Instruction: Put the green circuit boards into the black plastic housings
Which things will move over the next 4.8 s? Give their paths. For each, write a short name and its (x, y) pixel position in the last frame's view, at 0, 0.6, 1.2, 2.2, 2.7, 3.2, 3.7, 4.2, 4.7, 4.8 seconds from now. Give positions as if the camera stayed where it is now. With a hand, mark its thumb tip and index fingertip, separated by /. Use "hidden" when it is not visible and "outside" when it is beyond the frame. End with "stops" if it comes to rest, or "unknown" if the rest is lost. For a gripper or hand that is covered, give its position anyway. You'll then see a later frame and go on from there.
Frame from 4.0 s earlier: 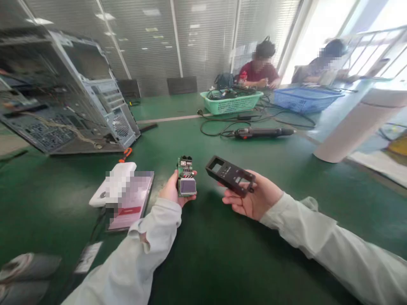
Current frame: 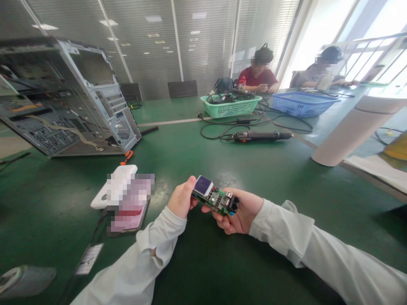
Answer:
green circuit board with display: (215, 197) (213, 183) (254, 180) hidden hidden hidden hidden hidden hidden hidden
green circuit board with display: hidden hidden hidden hidden hidden (318, 194) (203, 190) (214, 178) (213, 193) (214, 194)
black plastic housing: hidden hidden hidden hidden hidden (322, 198) (207, 192) (214, 183) (217, 194) (218, 195)
left hand: (194, 175)/(198, 199) (184, 170)/(198, 175) (181, 171)/(197, 176) (188, 172)/(200, 177) (188, 173)/(200, 177) (192, 175)/(200, 177) (182, 174)/(195, 176) (203, 184)/(201, 168) (193, 177)/(196, 189) (193, 178)/(195, 192)
right hand: (217, 193)/(201, 212) (213, 196)/(215, 182) (257, 194)/(264, 177) unknown

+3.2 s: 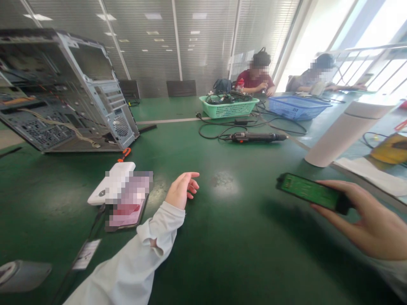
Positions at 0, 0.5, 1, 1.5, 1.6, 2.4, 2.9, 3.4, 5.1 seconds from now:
green circuit board with display: (310, 191) (201, 188) (212, 175) (211, 190) (212, 191) (211, 185) (216, 183) (218, 181) hidden
black plastic housing: (313, 195) (205, 189) (212, 180) (215, 192) (216, 192) (213, 187) (218, 185) (221, 189) (223, 184)
left hand: (191, 172)/(198, 175) (181, 172)/(193, 174) (201, 181)/(200, 166) (192, 175)/(194, 186) (192, 175)/(193, 189) (207, 189)/(203, 177) (209, 190)/(203, 183) (210, 187)/(200, 189) unknown
right hand: (302, 206)/(301, 183) (210, 195)/(204, 179) (217, 187)/(225, 171) (219, 181)/(216, 197) (220, 182)/(218, 200) (219, 192)/(216, 178) (222, 192)/(221, 173) (224, 188)/(221, 172) (233, 181)/(226, 188)

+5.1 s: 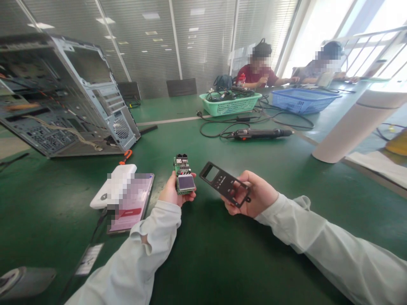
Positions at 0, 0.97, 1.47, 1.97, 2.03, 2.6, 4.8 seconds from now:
green circuit board with display: hidden (185, 175) (190, 176) (215, 198) (217, 205) (212, 210) hidden

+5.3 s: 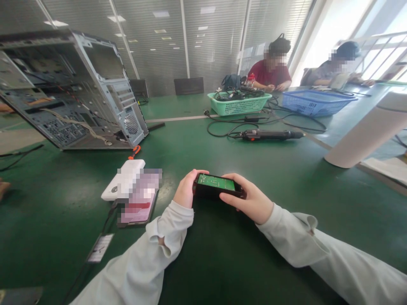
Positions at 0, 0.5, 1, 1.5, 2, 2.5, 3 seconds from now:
green circuit board with display: (216, 182) (226, 197) (225, 177) (229, 180) (225, 185) (222, 189) (220, 191)
black plastic housing: (219, 187) (230, 196) (231, 183) (237, 193) (238, 197) (234, 194) (241, 197)
left hand: (198, 169)/(209, 173) (213, 176)/(210, 191) (226, 193)/(213, 181) (230, 190)/(219, 192) (226, 193)/(232, 202) (216, 186)/(223, 183) (211, 180)/(218, 196)
right hand: (220, 195)/(220, 182) (235, 177)/(233, 200) (235, 177)/(234, 176) (235, 177)/(237, 182) (236, 176)/(243, 182) (236, 175)/(239, 179) (236, 175)/(237, 185)

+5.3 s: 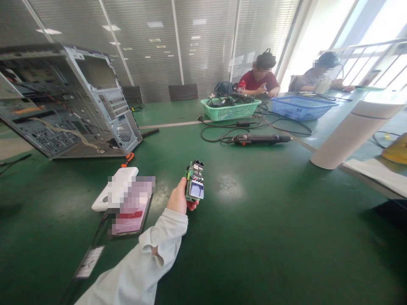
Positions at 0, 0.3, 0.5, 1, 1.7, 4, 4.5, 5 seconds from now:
green circuit board with display: (195, 181) (215, 201) (218, 212) (226, 229) (220, 197) hidden hidden hidden
left hand: (186, 175)/(200, 188) (207, 188)/(206, 207) (214, 198)/(215, 212) (203, 185)/(221, 208) (190, 177)/(201, 185) (194, 178)/(201, 183) stops

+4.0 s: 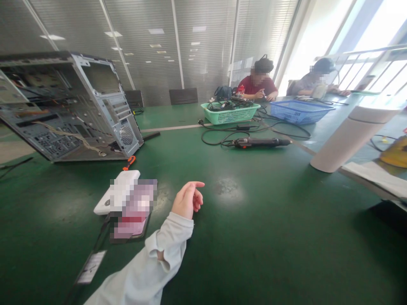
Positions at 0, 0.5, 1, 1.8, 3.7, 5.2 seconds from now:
green circuit board with display: hidden hidden (317, 190) (214, 193) (220, 206) (220, 187)
black plastic housing: hidden hidden (318, 197) (217, 193) (225, 206) (224, 191)

